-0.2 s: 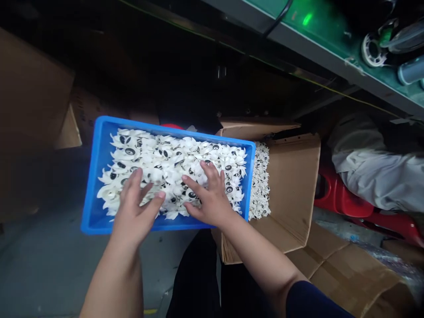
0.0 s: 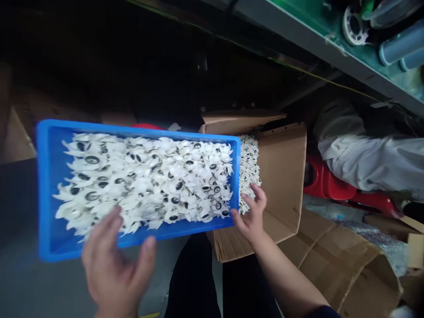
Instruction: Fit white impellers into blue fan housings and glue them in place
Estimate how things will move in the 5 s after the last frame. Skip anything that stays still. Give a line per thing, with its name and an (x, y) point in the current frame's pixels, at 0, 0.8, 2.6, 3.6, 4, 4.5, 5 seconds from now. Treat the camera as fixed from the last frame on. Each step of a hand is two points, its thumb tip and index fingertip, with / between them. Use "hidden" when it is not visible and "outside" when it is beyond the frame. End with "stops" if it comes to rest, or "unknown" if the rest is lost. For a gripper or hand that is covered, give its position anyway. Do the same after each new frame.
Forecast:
handful of white impellers: hidden hidden hidden (256, 201) (153, 185) hidden hidden
left hand: (157, 241)/(117, 215) (222, 173)/(210, 167) unknown
right hand: (231, 208)/(234, 189) (245, 169)/(251, 164) unknown

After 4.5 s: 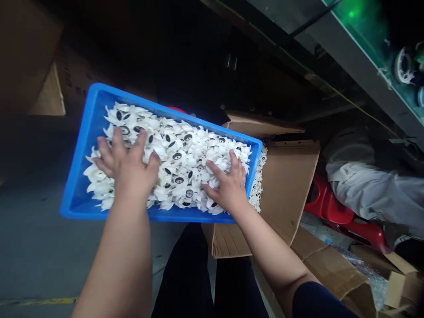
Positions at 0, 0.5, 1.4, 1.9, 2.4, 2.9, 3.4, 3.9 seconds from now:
handful of white impellers: hidden hidden hidden (235, 206) (236, 210) (263, 205) (270, 201) (185, 174)
right hand: (201, 186)/(206, 162) (254, 205)/(255, 198) (242, 206)/(246, 196) (237, 207)/(241, 199) (234, 209)/(236, 200) (257, 211)/(264, 193) (255, 219)/(278, 185) (197, 184)/(206, 160)

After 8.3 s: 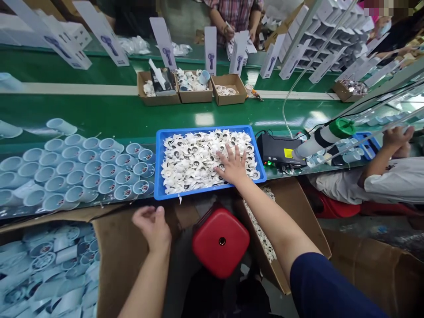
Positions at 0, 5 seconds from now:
left hand: (166, 195)/(165, 192) (162, 210)/(165, 204)

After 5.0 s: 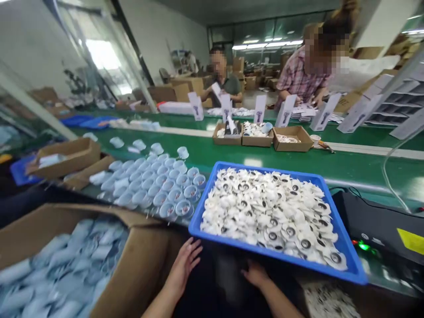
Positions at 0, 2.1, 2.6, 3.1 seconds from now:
large cardboard box of blue fan housings: (76, 265) hidden hidden outside

